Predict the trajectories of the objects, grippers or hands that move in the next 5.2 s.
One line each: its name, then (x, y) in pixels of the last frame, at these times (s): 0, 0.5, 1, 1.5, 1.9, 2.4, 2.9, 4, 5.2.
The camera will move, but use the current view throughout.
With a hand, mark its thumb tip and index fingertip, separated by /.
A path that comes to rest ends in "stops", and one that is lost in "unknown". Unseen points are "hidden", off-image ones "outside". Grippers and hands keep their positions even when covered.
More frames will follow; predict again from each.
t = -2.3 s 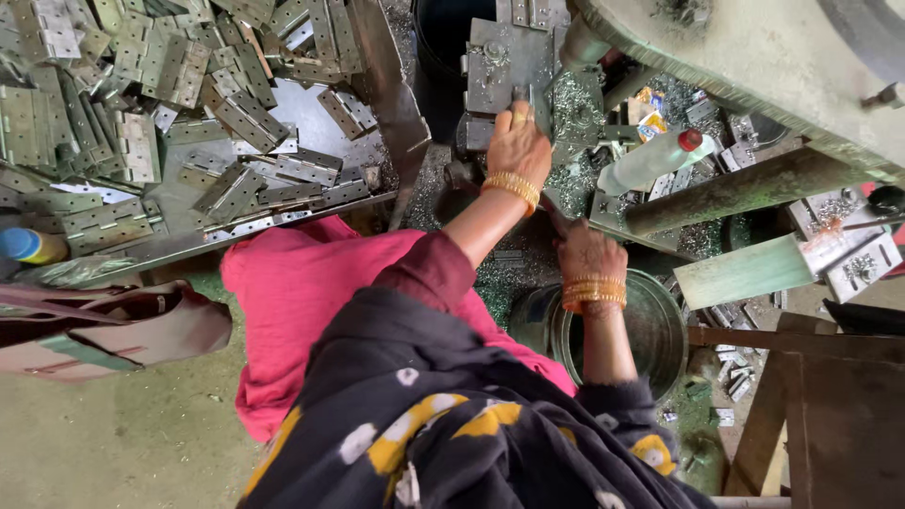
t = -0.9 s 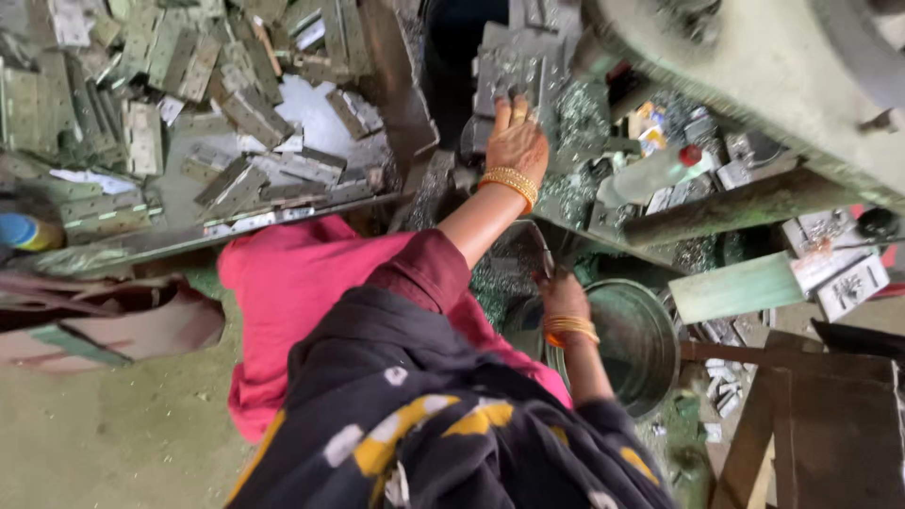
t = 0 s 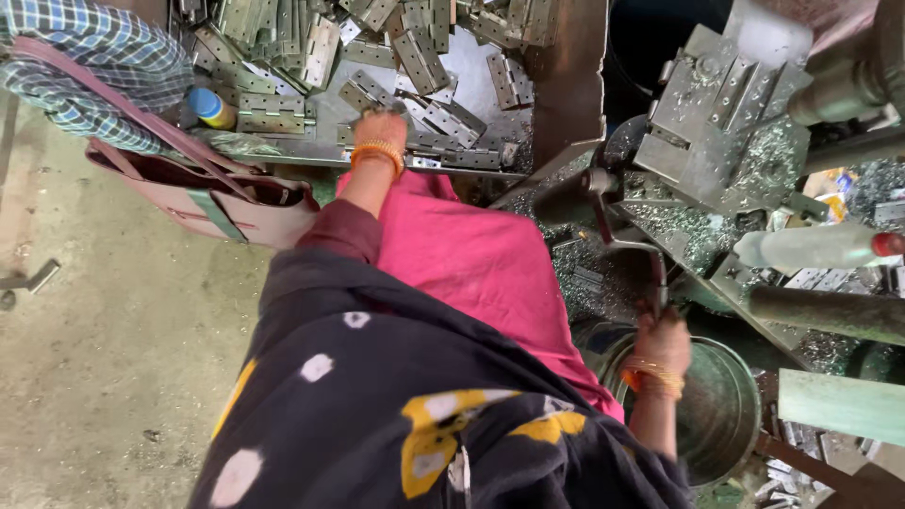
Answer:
bent metal drill press lever: (659, 276) (658, 277) (654, 268) (661, 278) (653, 277) (642, 288) (652, 288) stops
steel butt hinge: (738, 93) (738, 93) (738, 93) (771, 58) (761, 53) (770, 39) hidden hidden hidden
steel butt hinge: (371, 99) (350, 116) (707, 160) (738, 120) (727, 110) (734, 93) (738, 74) (774, 27) hidden
steel butt hinge: hidden hidden hidden hidden hidden hidden hidden (716, 124) (721, 91)
left hand: (391, 129)/(388, 131) (381, 138)/(371, 111) (672, 181)/(663, 179) (703, 158)/(690, 160) (701, 161)/(689, 153) (706, 147)/(698, 139) (719, 142)/(717, 123) (706, 175)/(694, 173) (710, 146)/(701, 130)
right hand: (636, 307)/(652, 322) (639, 303)/(659, 311) (642, 292)/(659, 296) (651, 287)/(663, 295) (646, 293)/(654, 303) (641, 295)/(653, 302) (631, 299)/(647, 310) (640, 295)/(661, 293) (650, 300)/(660, 312)

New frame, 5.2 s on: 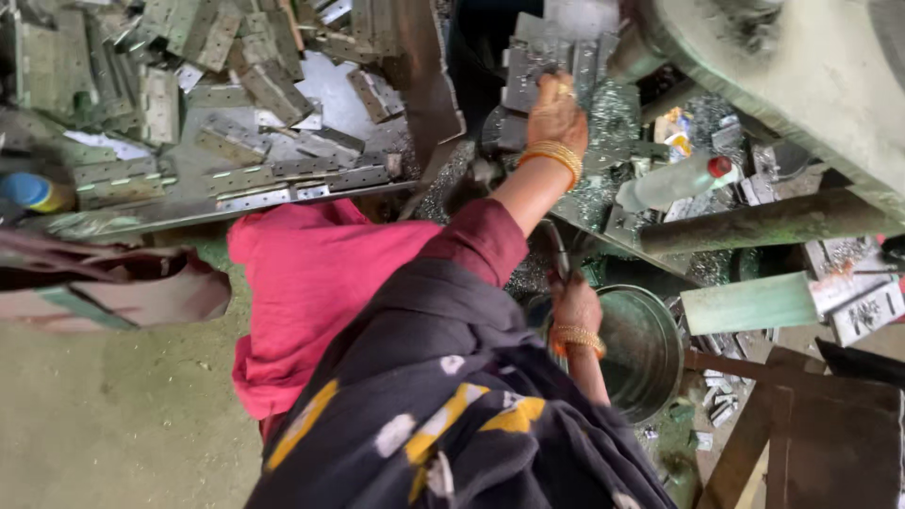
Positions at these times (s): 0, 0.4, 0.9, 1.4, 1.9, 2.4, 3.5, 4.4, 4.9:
bent metal drill press lever: (560, 257) (563, 256) (569, 251) (573, 232) (634, 242) (581, 245) (565, 261) (585, 247) (590, 229)
steel butt hinge: (568, 68) (576, 67) (591, 78) (591, 78) (591, 78) (589, 71) hidden hidden hidden
steel butt hinge: (314, 147) (314, 147) (310, 140) (324, 145) (521, 166) (567, 126) (598, 66) (604, 20) hidden
left hand: (572, 119)/(563, 106) (573, 117)/(563, 105) (325, 156)/(324, 155) (337, 166)/(333, 142) (528, 175)/(535, 152) (571, 166)/(560, 165) (575, 130)/(575, 116) (594, 179)/(619, 154) (579, 172)/(569, 166)
right hand: (562, 269)/(575, 277) (563, 270)/(577, 281) (556, 278)/(573, 292) (555, 261)/(584, 237) (558, 218)/(585, 191) (576, 262)/(597, 257) (556, 271)/(564, 283) (582, 261)/(602, 261) (583, 241)/(609, 242)

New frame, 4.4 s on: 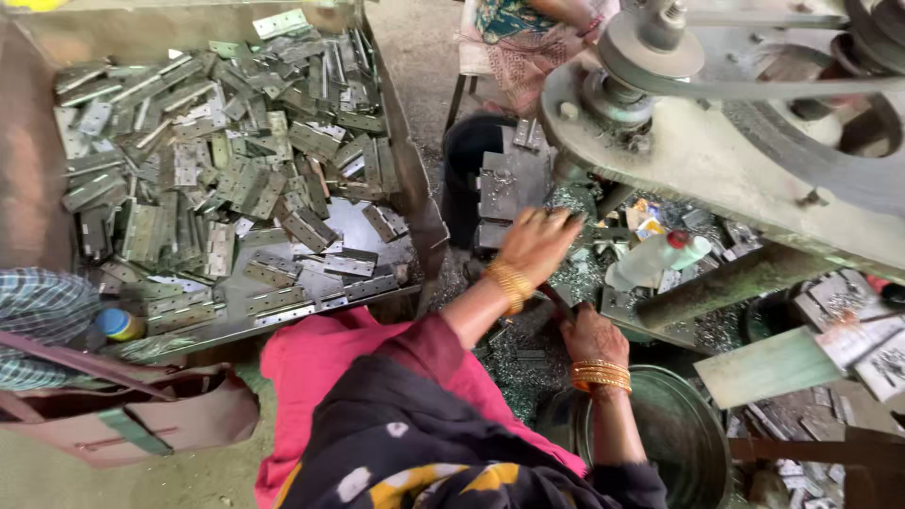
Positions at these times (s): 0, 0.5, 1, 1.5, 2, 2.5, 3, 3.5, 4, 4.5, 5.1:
bent metal drill press lever: (560, 304) (562, 288) (564, 330) (559, 324) (556, 332) (558, 333) (559, 340) (562, 323) (563, 320) (568, 309) (557, 333)
steel butt hinge: hidden (535, 207) (532, 206) (534, 182) (535, 173) (536, 180) (536, 180) (536, 180) (536, 180) (538, 174) (542, 152)
steel butt hinge: (385, 222) (385, 222) (385, 222) (385, 222) (385, 222) (377, 218) (382, 237) (386, 256) (475, 196) (528, 215) (537, 189)
left hand: (551, 246)/(566, 224) (540, 243)/(533, 240) (531, 239)/(528, 236) (536, 223)/(528, 226) (541, 214)/(534, 211) (374, 235)/(362, 214) (393, 241)/(382, 201) (384, 251)/(370, 241) (469, 239)/(466, 239) (544, 237)/(533, 228) (542, 228)/(541, 212)
right hand: (560, 317)/(580, 316) (558, 300)/(584, 299) (562, 349)/(571, 350) (559, 343)/(570, 351) (557, 344)/(570, 348) (550, 362)/(560, 364) (559, 363)/(570, 371) (565, 348)/(581, 351) (565, 342)/(579, 342) (567, 326)/(587, 330) (565, 353)/(575, 351)

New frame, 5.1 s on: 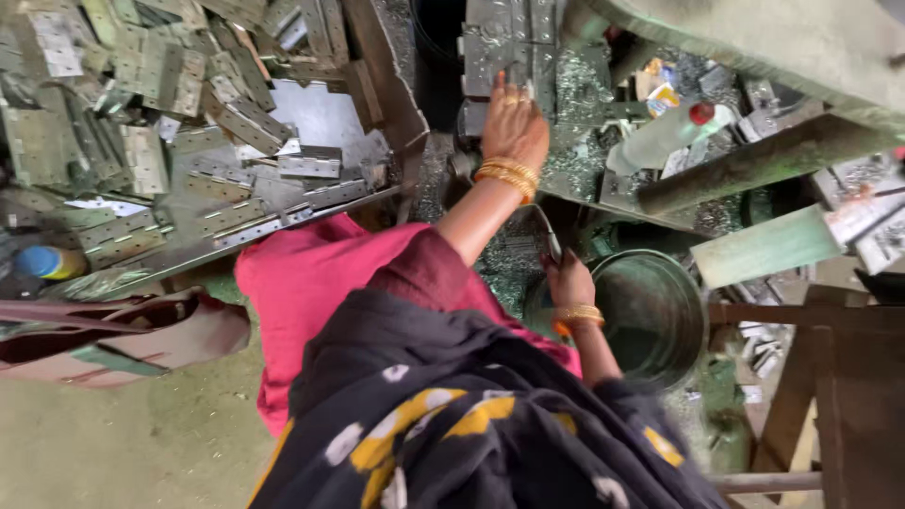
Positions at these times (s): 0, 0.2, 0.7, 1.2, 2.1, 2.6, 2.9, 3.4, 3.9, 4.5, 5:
bent metal drill press lever: (552, 240) (561, 230) (557, 234) (556, 224) (549, 245) (559, 247) (554, 244) (560, 238) (564, 233) (570, 249) (561, 238)
steel butt hinge: (526, 71) (530, 62) (531, 42) outside hidden hidden hidden hidden hidden hidden hidden
brownish steel butt hinge: (365, 96) (365, 96) (365, 96) (365, 96) (365, 96) (365, 96) (365, 96) (365, 96) (365, 96) (349, 110) (521, 112)
steel butt hinge: hidden hidden hidden hidden (520, 94) (530, 95) (529, 65) (531, 51) (539, 54) stops
left hand: (534, 123)/(532, 101) (525, 122)/(516, 125) (535, 99)/(525, 87) (520, 168)/(534, 152) (534, 129)/(526, 129) (545, 127)/(539, 126) (527, 126)/(518, 118) (529, 101)/(522, 91) (521, 117)/(518, 85) (353, 121)/(330, 106) (522, 142)/(513, 142)
right hand: (561, 261)/(571, 258) (561, 261)/(572, 261) (554, 252)/(568, 258) (549, 244)/(569, 244) (544, 260)/(559, 261) (555, 258)/(565, 259) (554, 254)/(568, 258) (555, 262)/(565, 260) (553, 264)/(567, 271) (563, 276)/(570, 281) (550, 258)/(566, 261)

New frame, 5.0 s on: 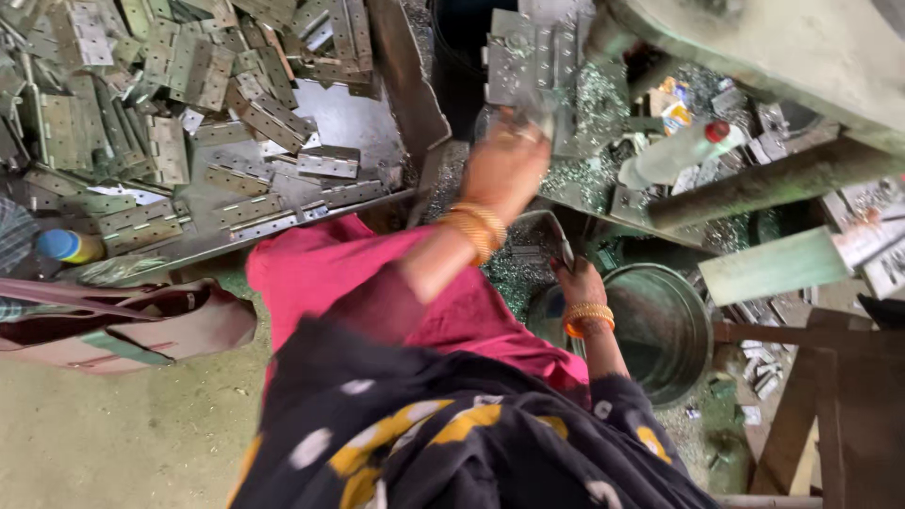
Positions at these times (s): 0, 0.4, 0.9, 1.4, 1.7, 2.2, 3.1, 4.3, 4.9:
bent metal drill press lever: (564, 245) (577, 225) (559, 248) (564, 247) (559, 248) (561, 250) (573, 230) (557, 256) (578, 246)
brownish steel butt hinge: (534, 116) (545, 109) (545, 97) (555, 78) (548, 60) (549, 50) hidden hidden hidden
steel butt hinge: (554, 59) (556, 51) (552, 39) (565, 24) (553, 8) hidden hidden hidden hidden
steel butt hinge: hidden hidden hidden hidden hidden hidden (544, 141) (533, 78) (539, 76)
left hand: (533, 146)/(525, 146) (555, 139)/(541, 134) (553, 133)/(538, 122) (545, 130)/(543, 118) (547, 115)/(540, 99) (554, 105)/(545, 91) (537, 168)/(534, 154) (546, 125)/(542, 111) (530, 132)/(529, 110)
right hand: (552, 264)/(567, 268) (568, 244)/(589, 250) (560, 259)/(574, 263) (555, 256)/(568, 261) (563, 262)/(562, 259) (554, 273)/(558, 269) (568, 247)/(586, 251) (563, 275)/(565, 271) (567, 274)/(573, 272)

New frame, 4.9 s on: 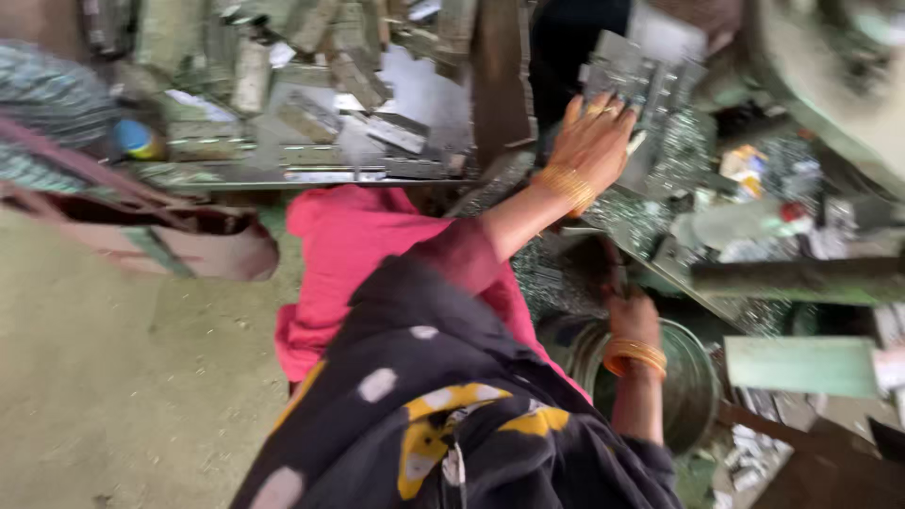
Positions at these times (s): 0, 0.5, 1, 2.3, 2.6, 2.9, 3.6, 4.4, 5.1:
bent metal drill press lever: (617, 269) (611, 287) (614, 263) (617, 278) (627, 268) (627, 269) (613, 277) (626, 257) (626, 260)
steel butt hinge: (648, 88) (676, 87) (676, 87) (691, 61) (689, 60) (696, 52) hidden hidden hidden
steel butt hinge: (359, 81) (359, 74) (359, 101) (667, 113) (662, 112) (677, 102) (684, 91) hidden hidden
left hand: (618, 141)/(622, 119) (377, 95)/(339, 72) (362, 105)/(361, 90) (658, 152)/(649, 142) (643, 158)/(642, 144) (640, 156)/(630, 148) (654, 147)/(657, 125) (641, 191)/(662, 183) (644, 167)/(629, 166)
right hand: (598, 293)/(603, 293) (612, 314)/(610, 310) (600, 292)/(607, 303) (617, 283)/(626, 287) (611, 285)/(626, 293) (609, 285)/(618, 297) (607, 288)/(611, 294) (621, 275)/(625, 277) (615, 278)/(617, 279)

